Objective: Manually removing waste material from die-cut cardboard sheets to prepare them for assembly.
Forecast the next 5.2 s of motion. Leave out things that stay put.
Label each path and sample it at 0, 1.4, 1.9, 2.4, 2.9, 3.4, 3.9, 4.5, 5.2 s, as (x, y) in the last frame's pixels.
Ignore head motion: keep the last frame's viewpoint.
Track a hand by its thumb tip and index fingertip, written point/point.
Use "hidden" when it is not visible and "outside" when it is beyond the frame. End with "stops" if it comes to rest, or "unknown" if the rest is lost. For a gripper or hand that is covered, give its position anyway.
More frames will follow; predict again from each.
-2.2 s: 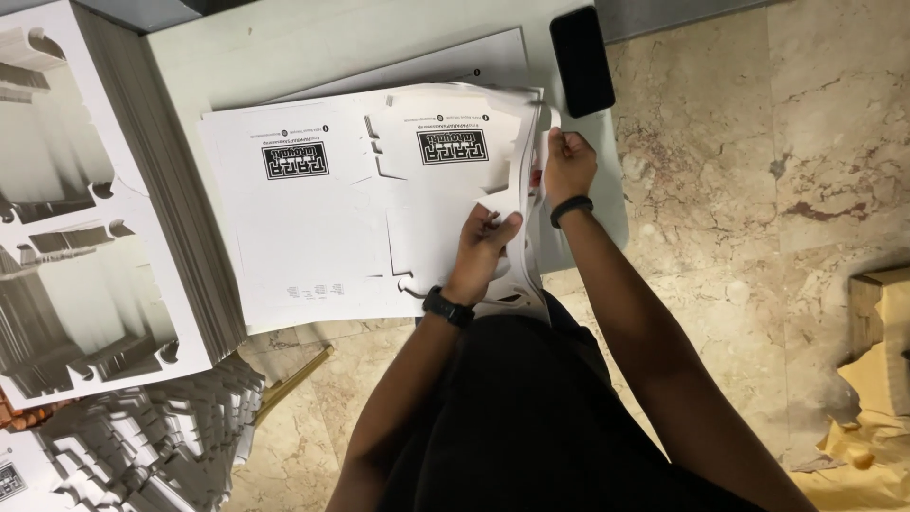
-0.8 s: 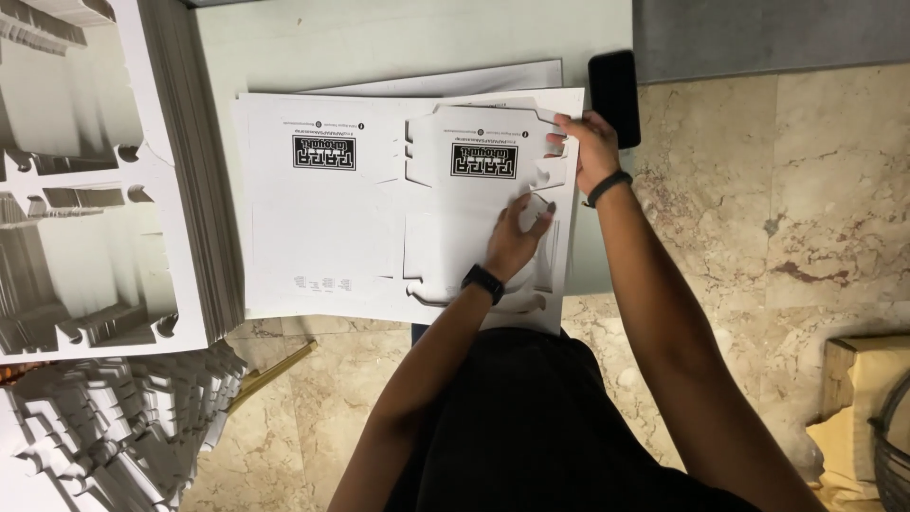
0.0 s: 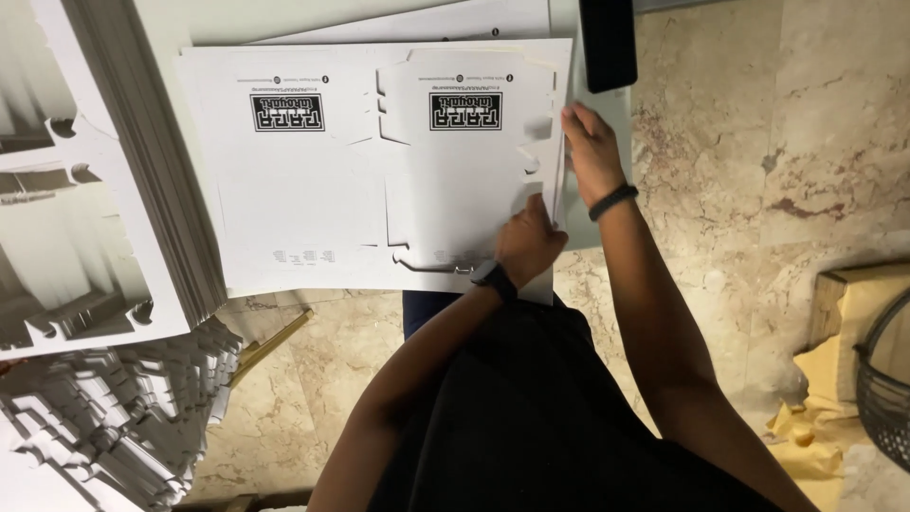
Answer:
bundle of white die-cut cardboard sheets with black logos: (384, 171) (386, 170) (382, 166) (377, 164) (373, 155) (374, 154) (373, 152) (355, 149) (341, 144)
left hand: (555, 234)/(544, 211) (519, 229)/(498, 192) (372, 196)/(359, 173) (378, 104)/(356, 51) (383, 94)/(375, 39) (355, 83)/(343, 28) (360, 85)/(284, 51) (364, 92)/(276, 62) (202, 73)/(185, 62)
right hand: (559, 103)/(570, 103) (539, 256)/(549, 243) (537, 247)/(561, 227) (477, 187)/(480, 181) (406, 154)/(407, 166) (411, 142)/(412, 158) (374, 64)/(387, 42) (325, 85)/(341, 74) (351, 107)/(371, 102)

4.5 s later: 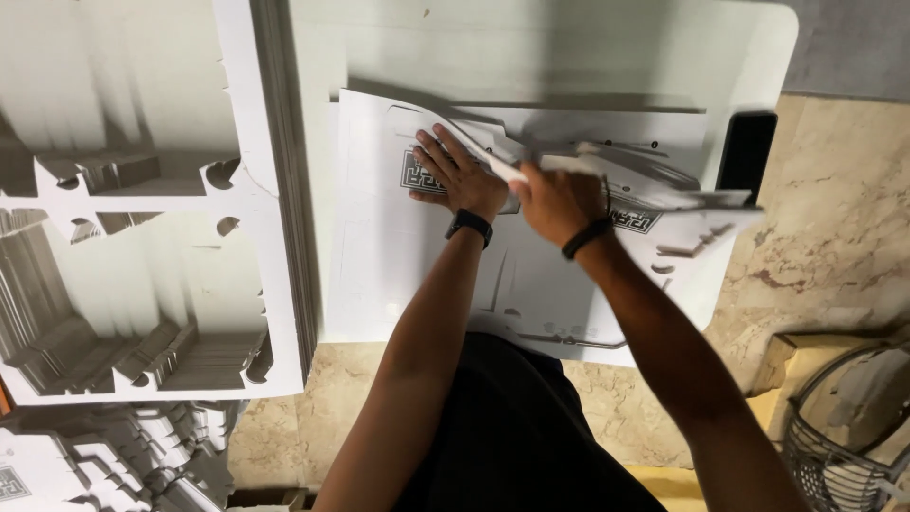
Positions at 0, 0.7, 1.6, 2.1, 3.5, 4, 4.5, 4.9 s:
bundle of white die-cut cardboard sheets with black logos: (509, 239) (506, 239) (519, 255) (498, 248) (515, 248) stops
left hand: (506, 170)/(434, 131) (366, 135)/(346, 118) (367, 162)/(341, 145) (363, 195)/(335, 175) (350, 244)/(337, 242) (349, 245)/(340, 243) (352, 268)/(334, 235) (354, 263)/(337, 251)
right hand: (513, 188)/(524, 176) (531, 211)/(546, 206) (377, 186)/(387, 206) (378, 178)/(383, 196) (351, 255)/(369, 276) (350, 248)/(366, 268) (364, 270)/(376, 285) (357, 282)/(372, 296)

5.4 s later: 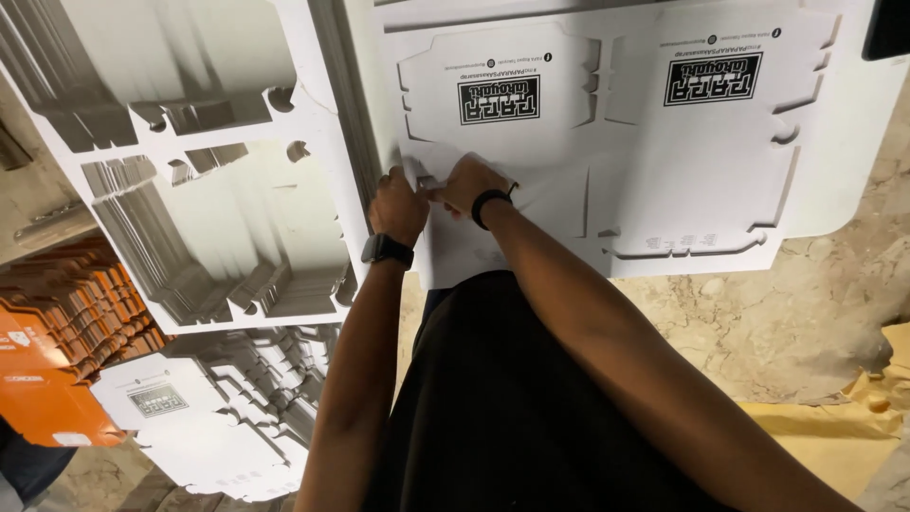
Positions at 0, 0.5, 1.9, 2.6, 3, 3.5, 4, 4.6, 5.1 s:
bundle of white die-cut cardboard sheets with black logos: (597, 145) (591, 140) (590, 161) (576, 167) (580, 157) (580, 169) (582, 163) (585, 158) (586, 152)
left hand: (422, 192)/(401, 182) (437, 255)/(410, 244) (476, 262)/(480, 274) (472, 261)/(470, 291) (476, 258)/(466, 277) (471, 263)/(476, 268) (461, 250)/(438, 263) (463, 266)/(440, 268) (443, 266)/(417, 251)
right hand: (429, 194)/(444, 206) (444, 195)/(458, 211) (478, 267)/(450, 197) (486, 260)/(448, 194) (482, 254)/(447, 194) (486, 250)/(446, 196) (444, 262)/(449, 190) (446, 258)/(450, 190) (471, 232)/(473, 205)

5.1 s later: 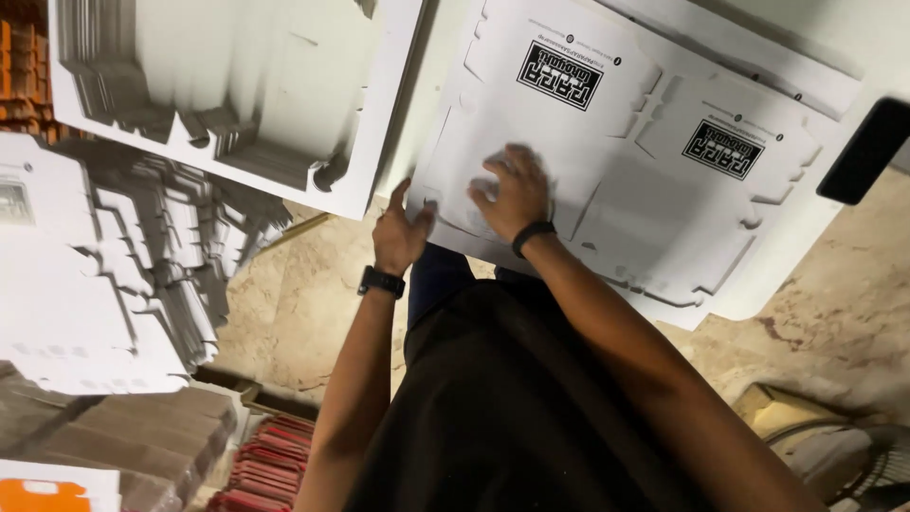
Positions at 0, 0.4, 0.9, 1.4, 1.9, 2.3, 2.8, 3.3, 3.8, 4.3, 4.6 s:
bundle of white die-cut cardboard sheets with black logos: (611, 161) (613, 162) (611, 168) (609, 170) (612, 173) (593, 175) (592, 178) (587, 172) (601, 179) (611, 178) (600, 172)
left hand: (434, 206)/(410, 182) (431, 180)/(410, 198) (428, 186)/(411, 185) (441, 181)/(426, 181) (478, 211)/(471, 171) (543, 261)/(600, 194) (546, 263)/(596, 187) (549, 261)/(595, 189) (538, 246)/(593, 187) (544, 262)/(589, 184) (541, 247)/(588, 182)
right hand: (471, 189)/(484, 166) (438, 201)/(452, 227) (430, 198)/(452, 218) (444, 199)/(453, 216) (534, 287)/(525, 298) (557, 282)/(537, 274) (558, 285)/(529, 273) (546, 284)/(528, 272) (588, 277)/(565, 271) (604, 266)/(586, 273) (600, 313)/(602, 307)

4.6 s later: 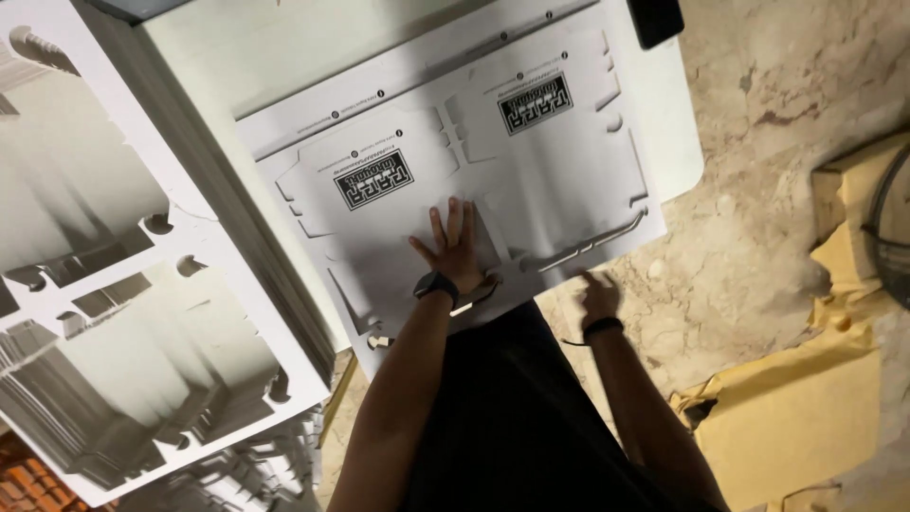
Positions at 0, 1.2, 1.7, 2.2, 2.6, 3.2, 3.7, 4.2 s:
bundle of white die-cut cardboard sheets with black logos: (469, 188) (476, 187) (483, 188) (487, 188) (487, 194) (497, 200) (500, 204) (488, 218)
left hand: (483, 276)/(466, 204) (502, 280)/(478, 208) (507, 278)/(481, 205) (508, 279)/(482, 204) (473, 241)/(460, 205) (479, 202)/(393, 175) (479, 193)/(392, 175) (472, 211)/(387, 176)
right hand: (583, 274)/(585, 264) (629, 196)/(657, 182) (652, 187)/(671, 183) (651, 192)/(676, 183) (665, 178)/(665, 170) (667, 157)/(667, 151) (635, 223)/(663, 229) (592, 294)/(614, 295)

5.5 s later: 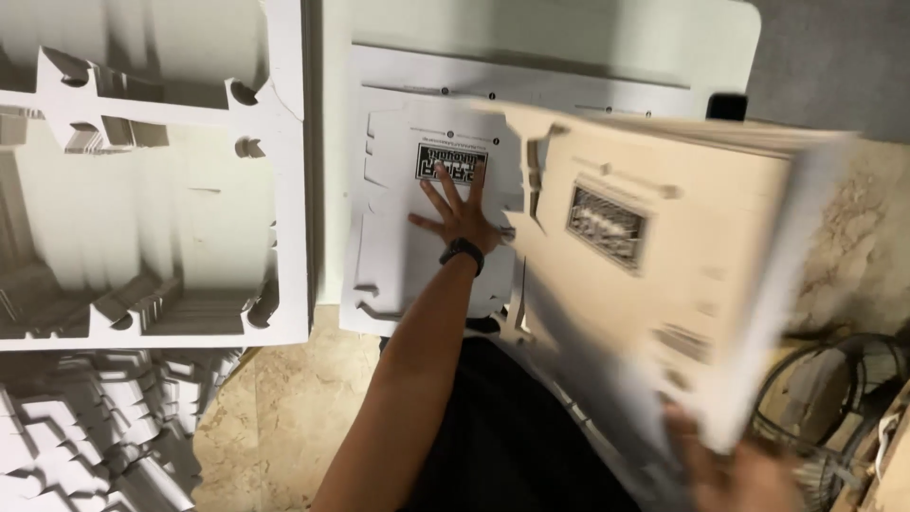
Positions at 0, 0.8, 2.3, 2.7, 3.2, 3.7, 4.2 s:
bundle of white die-cut cardboard sheets with black logos: (529, 249) (538, 218) (529, 223) (531, 219) (529, 221) (536, 229) (545, 231)
left hand: (509, 238)/(477, 164) (380, 212)/(351, 192) (390, 231)/(375, 212) (387, 219)/(371, 216) (402, 220)/(384, 211) (388, 222)/(372, 224) (459, 226)/(454, 210)
right hand: (678, 416)/(691, 416) (666, 279)/(682, 266) (392, 212)/(393, 225) (391, 247)/(411, 256) (411, 245)/(419, 241) (447, 262)/(449, 253) (613, 284)/(615, 285)

